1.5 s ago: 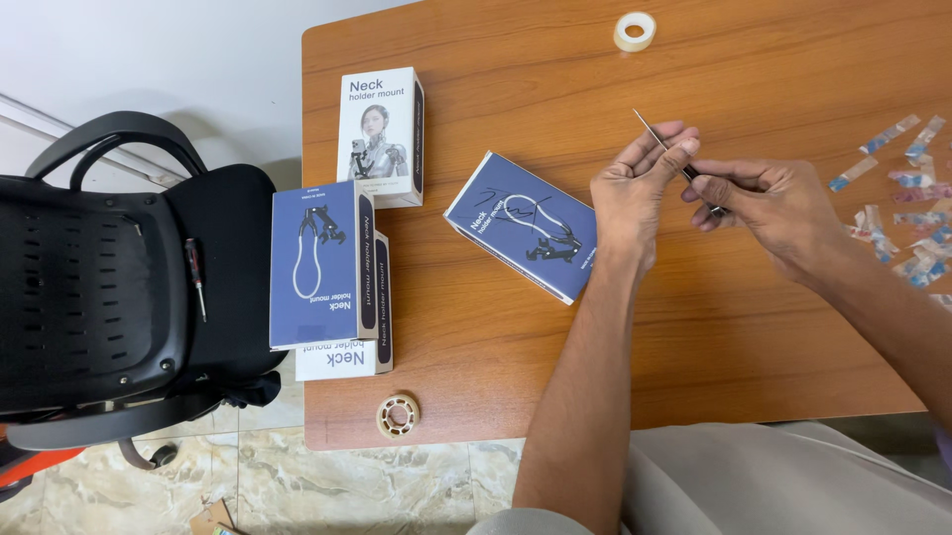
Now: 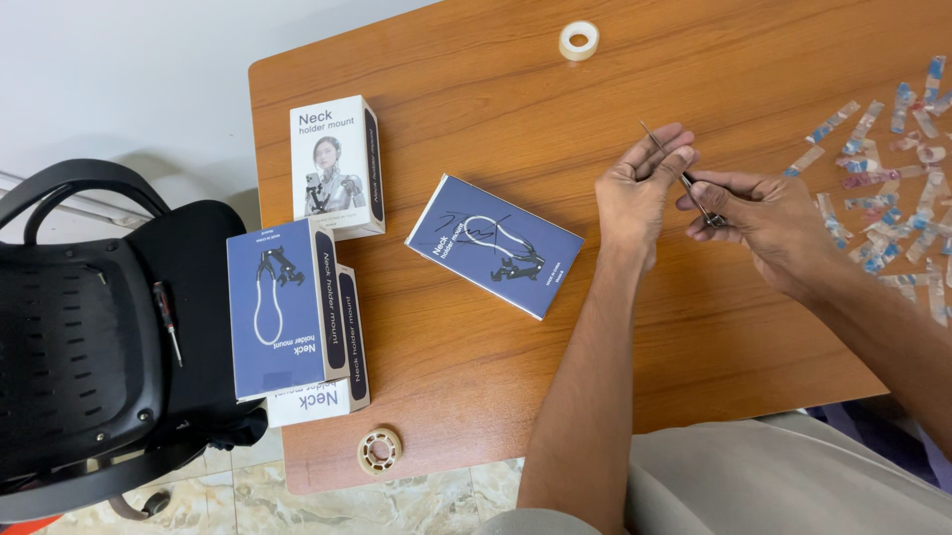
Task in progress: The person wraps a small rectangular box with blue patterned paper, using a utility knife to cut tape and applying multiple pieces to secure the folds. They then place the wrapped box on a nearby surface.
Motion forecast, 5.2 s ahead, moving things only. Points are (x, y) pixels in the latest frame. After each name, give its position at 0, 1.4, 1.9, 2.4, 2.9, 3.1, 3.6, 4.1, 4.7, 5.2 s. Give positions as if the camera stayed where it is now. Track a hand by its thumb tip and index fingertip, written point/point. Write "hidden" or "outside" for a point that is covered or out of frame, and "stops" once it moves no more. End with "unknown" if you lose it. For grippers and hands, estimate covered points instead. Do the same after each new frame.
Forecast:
black-handled utility knife: (687, 184) (710, 140) stops
blue neck holder box with pen scribble: (495, 245) (498, 230) (512, 206) (618, 154) (620, 157) (624, 158) (621, 154) (619, 162) stops
left hand: (683, 153)/(675, 132) (524, 199)/(548, 210) (507, 236)/(470, 231) (609, 184)/(535, 99) (623, 176)/(606, 120) (633, 181)/(612, 124) (636, 170)/(633, 126) (631, 184)/(625, 142) (628, 190)/(619, 142) (616, 193)/(590, 132)
right hand: (702, 190)/(690, 182) (602, 184)/(590, 174) (580, 250)/(569, 206) (648, 146)/(645, 73) (656, 141)/(652, 112) (657, 160)/(663, 110) (636, 155)/(627, 130) (646, 162)/(639, 144) (641, 173)/(636, 147) (637, 181)/(645, 131)

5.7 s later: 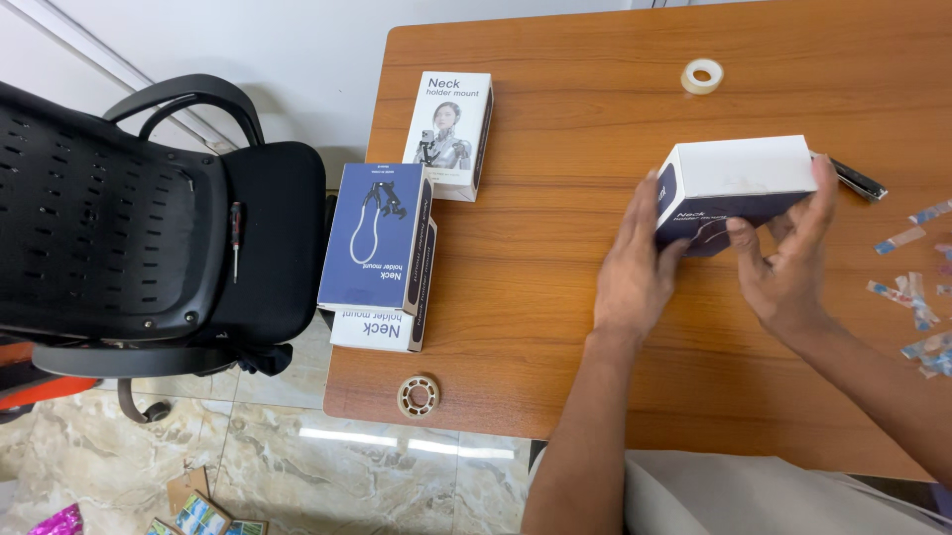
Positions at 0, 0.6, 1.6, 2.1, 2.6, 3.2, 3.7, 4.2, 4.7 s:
blue neck holder box with pen scribble: (732, 196) (703, 194) (636, 224) (589, 202) (440, 117) (396, 123) (396, 123) (396, 123) hidden
left hand: (680, 248)/(650, 184) (646, 261)/(615, 229) (619, 277)/(609, 268) (529, 225)/(528, 207) (362, 189)/(344, 167) (377, 195)/(380, 192) (426, 202)/(428, 198) (697, 404)/(694, 401) outside
right hand: (735, 227)/(814, 173) (705, 244)/(701, 235) (701, 279)/(701, 263) (640, 229)/(649, 225) (514, 140)/(520, 144) (497, 205)/(502, 206) (507, 331)/(506, 325) (672, 506)/(671, 499) outside

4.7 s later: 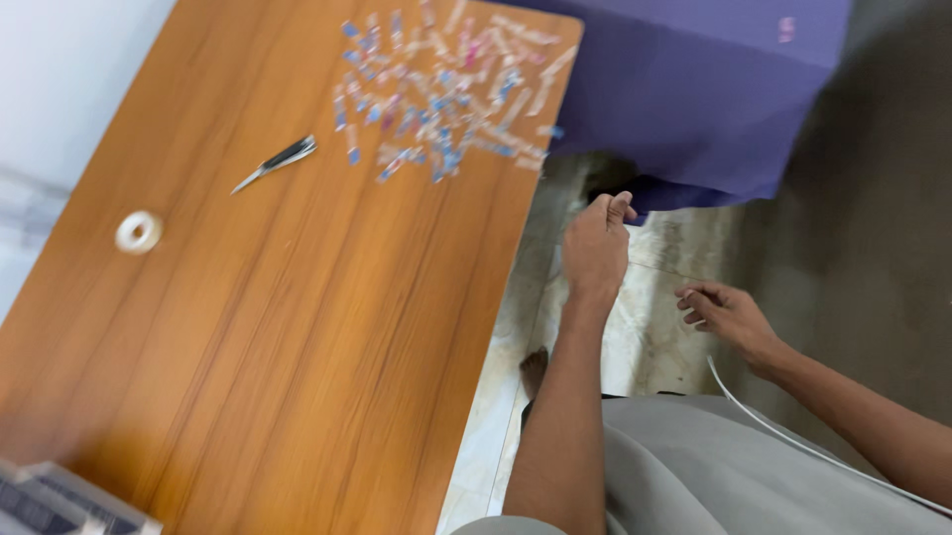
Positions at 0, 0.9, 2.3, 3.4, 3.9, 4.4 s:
blue patterned wrapping paper: hidden outside outside (947, 66) outside outside
left hand: (624, 193)/(626, 219) (883, 18)/(886, 8) outside (933, 71)/outside outside outside
right hand: (691, 295)/(679, 297) outside outside outside outside outside

